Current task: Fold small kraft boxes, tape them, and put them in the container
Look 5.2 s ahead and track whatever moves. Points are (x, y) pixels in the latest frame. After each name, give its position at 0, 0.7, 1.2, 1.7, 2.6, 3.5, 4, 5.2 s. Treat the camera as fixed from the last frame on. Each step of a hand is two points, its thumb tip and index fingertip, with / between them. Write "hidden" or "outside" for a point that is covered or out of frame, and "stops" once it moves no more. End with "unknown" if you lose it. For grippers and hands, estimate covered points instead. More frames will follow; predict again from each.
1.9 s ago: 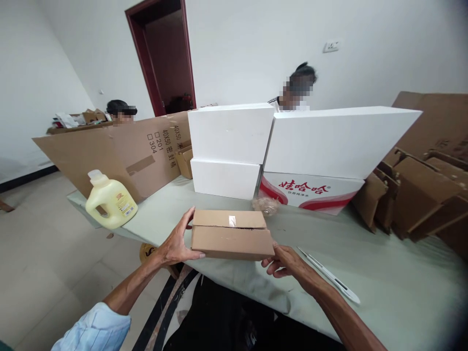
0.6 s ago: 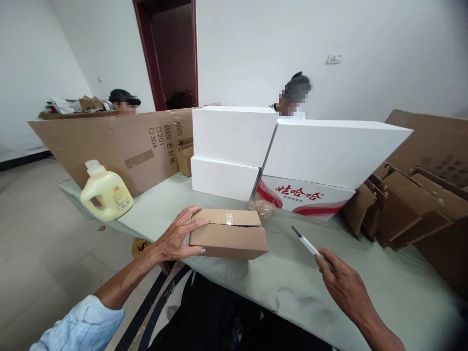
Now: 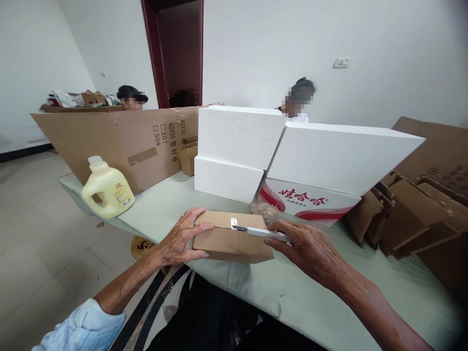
white utility knife: (265, 233) (254, 232) (255, 229) (275, 248) (320, 289) stops
left hand: (204, 253)/(214, 226) (205, 254)/(214, 227) (205, 254)/(214, 228) (202, 253)/(211, 227) (212, 249)/(219, 229) (228, 231)/(232, 236) (233, 232)/(232, 241) (218, 224)/(219, 231)
right hand: (267, 233)/(272, 236) (256, 227)/(266, 241) (258, 222)/(273, 236) unknown

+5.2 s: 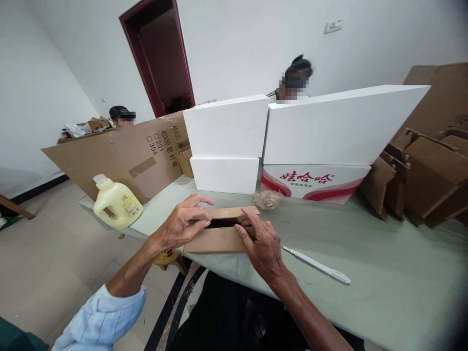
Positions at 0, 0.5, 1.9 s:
small kraft cardboard box: (222, 231) (219, 224) (233, 225)
left hand: (209, 217)/(212, 223) (201, 228)/(208, 201) (203, 215)/(184, 203)
right hand: (240, 223)/(238, 210) (237, 242)/(235, 244) (262, 225)/(269, 212)

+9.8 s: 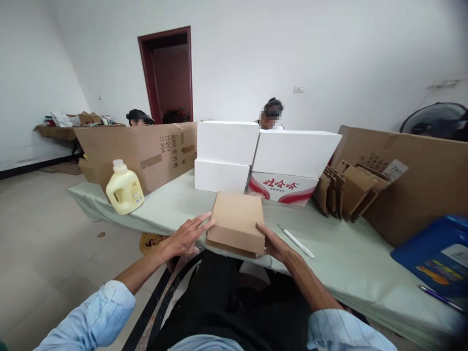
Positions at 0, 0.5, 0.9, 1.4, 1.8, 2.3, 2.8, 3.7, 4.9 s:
small kraft cardboard box: (237, 223) (235, 233) (233, 229) (232, 233) (230, 232) (227, 232) stops
short strip of clear tape: hidden hidden (236, 236) (230, 238) (229, 225) (230, 222) (229, 220) (230, 222) (228, 225)
left hand: (197, 249)/(214, 220) (205, 231)/(222, 221) (210, 207)/(216, 207) (204, 250)/(215, 207) (212, 227)/(216, 210) (213, 227)/(217, 210) (213, 227)/(219, 212) (211, 245)/(218, 216) (208, 244)/(217, 216)
right hand: (254, 223)/(250, 230) (261, 224)/(252, 239) (258, 220)/(253, 224) (249, 218)/(253, 225) (256, 214)/(253, 213) (232, 227)/(229, 215) (232, 220)/(230, 225) stops

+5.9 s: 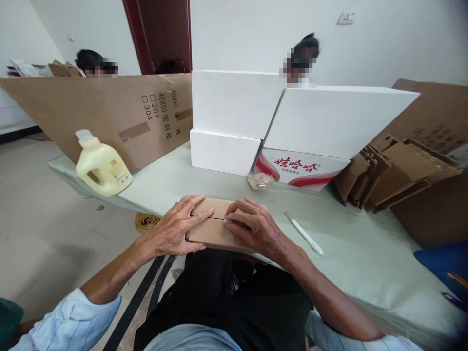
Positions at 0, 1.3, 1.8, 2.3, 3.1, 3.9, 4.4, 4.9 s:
small kraft cardboard box: (218, 224) (230, 232) (234, 224) (236, 224) (235, 229) (235, 227) (238, 228) (237, 224)
short strip of clear tape: (226, 222) (274, 176) (265, 178) hidden hidden hidden hidden hidden
left hand: (201, 244)/(215, 210) (198, 239)/(216, 213) (204, 237)/(212, 214) (205, 231)/(217, 218) (206, 239)/(215, 220) (209, 244)/(216, 219) (207, 241)/(221, 212) (205, 238)/(220, 205)
right hand: (228, 221)/(225, 224) (278, 177)/(278, 182) (267, 176)/(265, 178) (267, 177)/(266, 175) (268, 175)/(264, 171) (261, 180)/(263, 178) (257, 183)/(262, 174) (261, 181)/(267, 170)

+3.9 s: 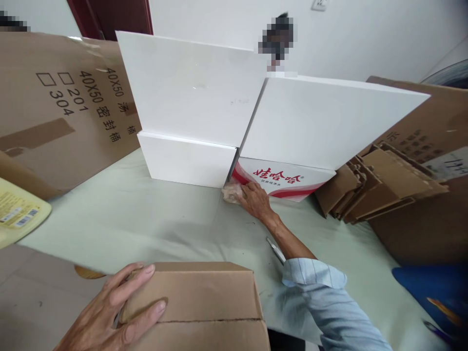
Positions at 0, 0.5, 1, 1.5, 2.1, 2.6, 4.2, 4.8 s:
small kraft cardboard box: (194, 308) (197, 317) (195, 312) outside (179, 345) (179, 340) (168, 291) (159, 306)
left hand: outside/(160, 303) (144, 347)/(164, 301) (142, 339)/(159, 294) outside/(147, 321) outside/(165, 287) outside/(159, 304) (114, 274)/(116, 236) (106, 289)/(116, 262)
right hand: (236, 194)/(238, 190) (231, 196)/(238, 183) (236, 204)/(242, 185) outside outside outside (228, 349)/(223, 304) outside

